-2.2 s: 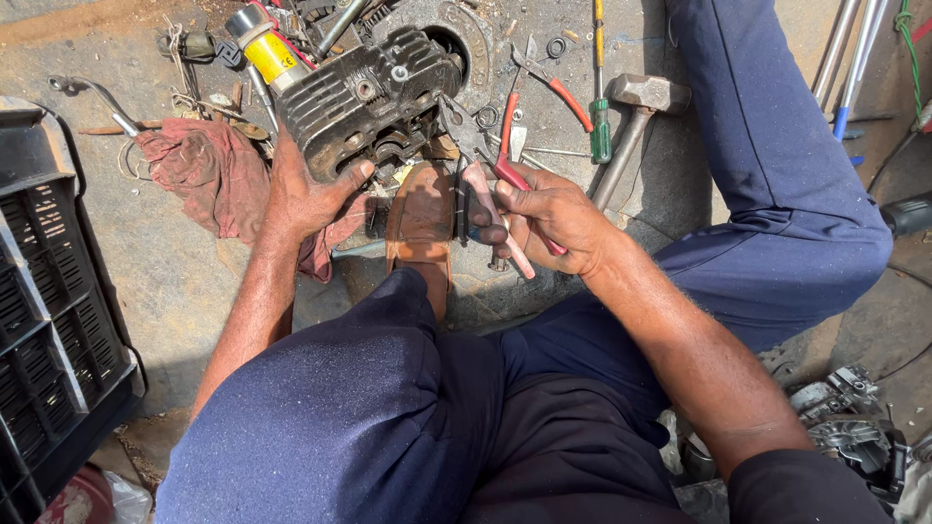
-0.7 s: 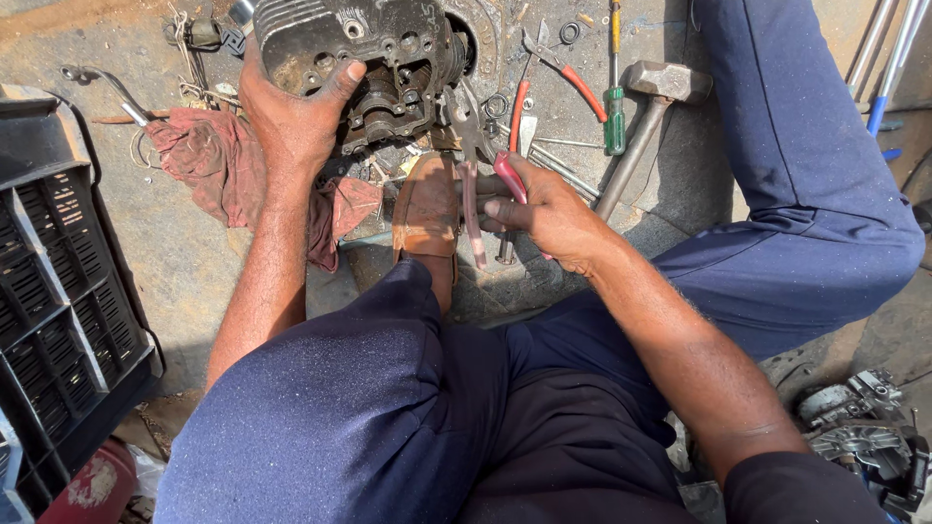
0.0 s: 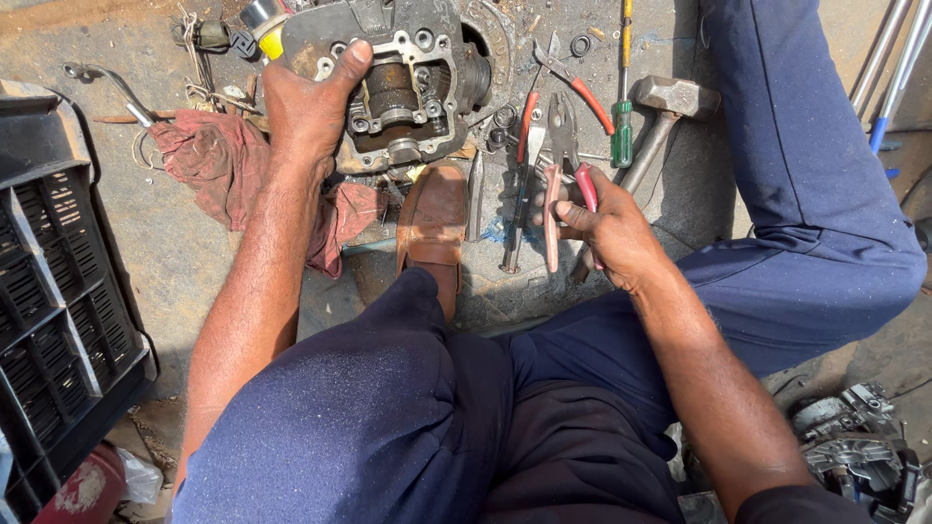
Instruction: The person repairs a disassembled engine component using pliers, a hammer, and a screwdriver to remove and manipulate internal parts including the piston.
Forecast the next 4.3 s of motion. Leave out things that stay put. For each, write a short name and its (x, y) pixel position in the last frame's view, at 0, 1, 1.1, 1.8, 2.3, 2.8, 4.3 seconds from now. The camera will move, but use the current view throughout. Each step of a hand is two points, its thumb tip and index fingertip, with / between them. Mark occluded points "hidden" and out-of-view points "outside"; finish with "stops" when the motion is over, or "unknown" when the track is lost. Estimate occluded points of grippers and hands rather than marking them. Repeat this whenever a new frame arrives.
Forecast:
metal engine cylinder head: (390, 84) (386, 72) (387, 68) (450, 83) (437, 72) (413, 61) (413, 61)
pliers with pink and red handles: (564, 163) (563, 191) (565, 189) (560, 191) (560, 179) (552, 204) (552, 204)
short pointed steel chisel: (475, 196) (475, 196) (475, 196) (475, 196) (475, 196) (475, 196) (458, 76)
left hand: (368, 48)/(346, 35) (386, 70)/(310, 42) (383, 73)/(310, 48) (439, 67)/outside (407, 50)/outside (469, 201)/(467, 173) (444, 91)/(463, 60)
right hand: (561, 209)/(559, 179) (580, 220)/(590, 186) (582, 219)/(589, 183) (590, 222)/(589, 183) (587, 223)/(596, 200) (587, 251)/(600, 236) (568, 211)/(573, 194)

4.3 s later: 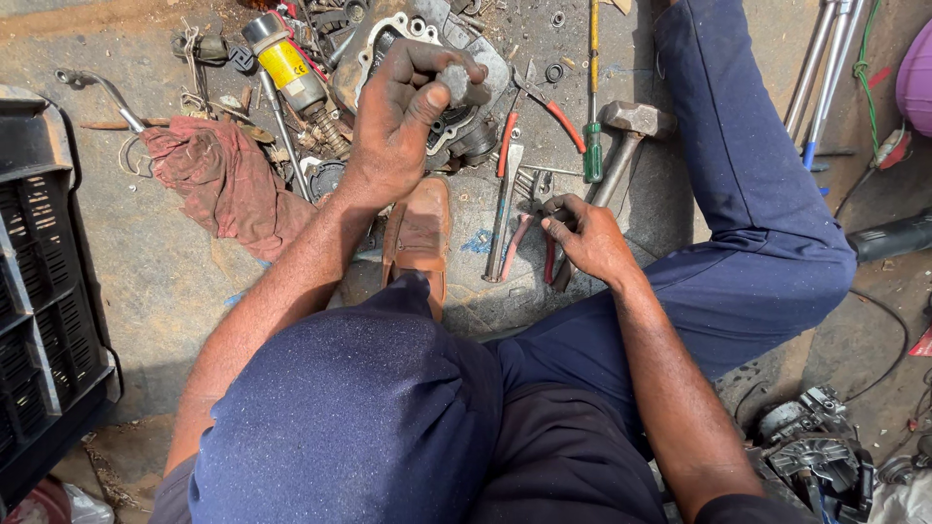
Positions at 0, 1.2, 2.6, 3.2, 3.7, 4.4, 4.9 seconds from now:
steel-handled hammer: (625, 150) (625, 148) (877, 80) outside outside outside (679, 156)
short pointed steel chisel: (453, 84) (487, 77) (540, 60) (534, 56) (533, 60) (528, 58) (462, 0)
left hand: (440, 96)/(455, 74) (546, 82)/(515, 88) (559, 64)/(556, 39) (554, 57)/(544, 21) (548, 61)/(546, 35) (544, 64)/(546, 25) (497, 1)/(477, 15)
right hand: (546, 224)/(549, 210) (598, 158)/(605, 149) (686, 163)/(717, 146) outside outside outside (685, 197)/(655, 225)

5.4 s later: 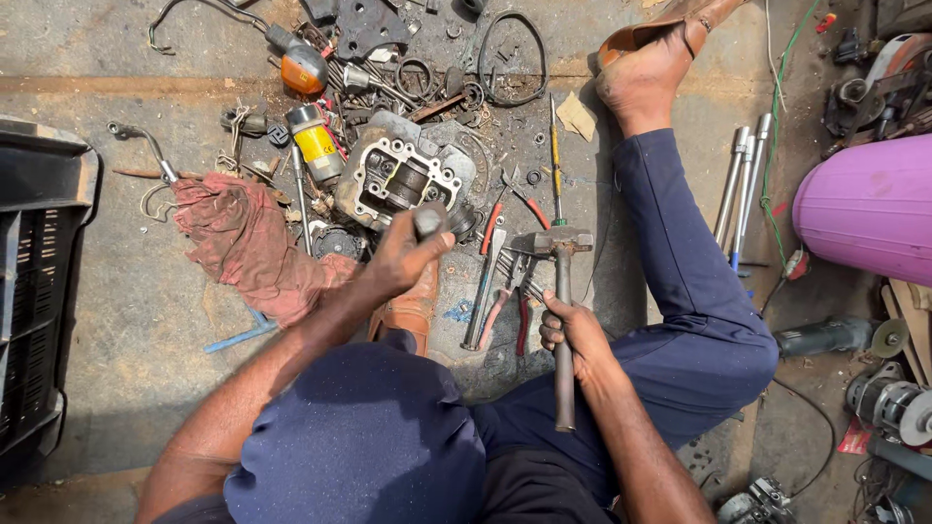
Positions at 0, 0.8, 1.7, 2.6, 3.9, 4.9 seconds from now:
steel-handled hammer: (562, 279) (540, 279) (538, 272) (552, 235) stops
short pointed steel chisel: (428, 223) (466, 276) (449, 284) stops
left hand: (452, 241)/(439, 242) (452, 327)/(461, 318) (354, 192)/(317, 169) (362, 173)/(345, 157) (402, 218)/(381, 201) (400, 219)/(377, 195)
right hand: (547, 293)/(555, 307) (516, 303)/(520, 310) (517, 298)/(524, 311) (534, 268)/(557, 270) (536, 280)/(552, 277) (532, 279)/(550, 278)

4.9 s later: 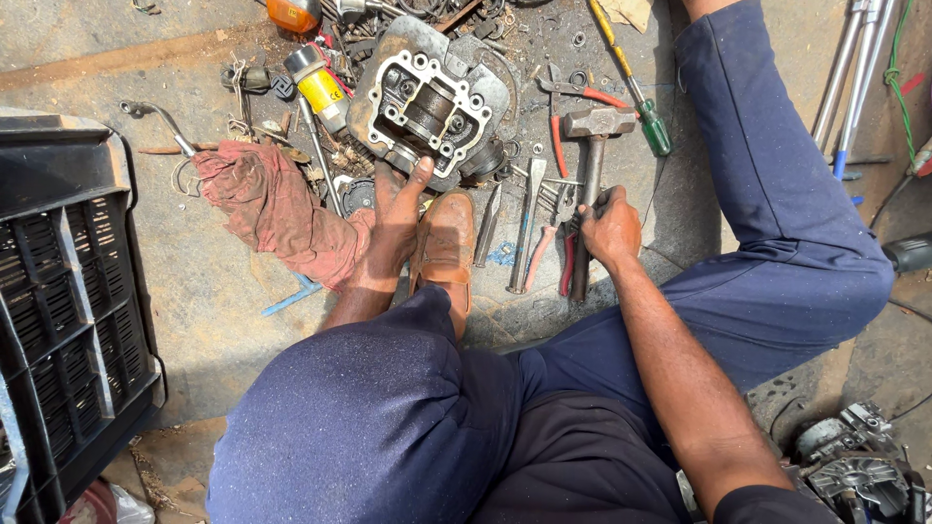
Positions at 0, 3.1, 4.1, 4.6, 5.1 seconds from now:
right hand: (582, 208)/(603, 204) outside unknown

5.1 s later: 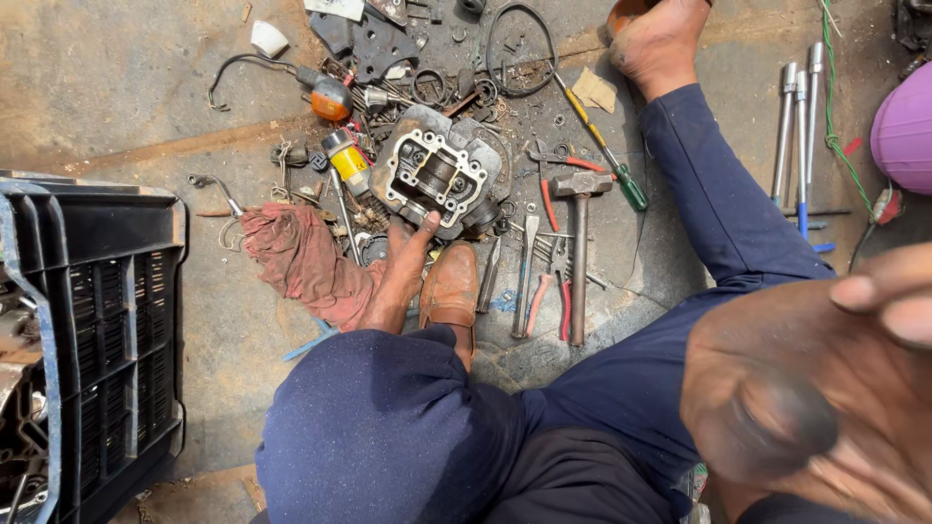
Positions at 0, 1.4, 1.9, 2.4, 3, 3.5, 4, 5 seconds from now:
metal engine cylinder head: (438, 172) (444, 178) (435, 164) (470, 160) (459, 165) (463, 171) stops
left hand: (438, 208)/(418, 191) (451, 224)/(428, 206) (440, 207)/(397, 186) (464, 210)/(459, 168) (473, 222)/(499, 204) (451, 256)/(393, 189) (457, 246)/(401, 176) (458, 246)/(402, 176)

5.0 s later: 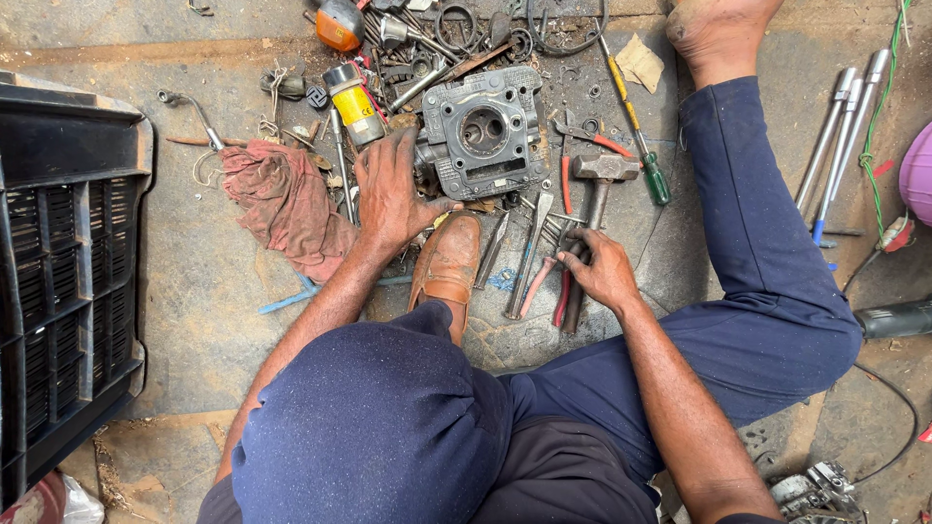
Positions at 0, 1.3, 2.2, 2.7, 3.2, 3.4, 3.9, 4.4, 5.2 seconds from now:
left hand: (461, 214)/(411, 128) (467, 213)/(434, 115) (459, 213)/(411, 123) (459, 212)/(410, 121) (488, 215)/(420, 125) (494, 217)/(422, 137) (481, 222)/(471, 156) (454, 208)/(466, 126) (463, 204)/(462, 113)

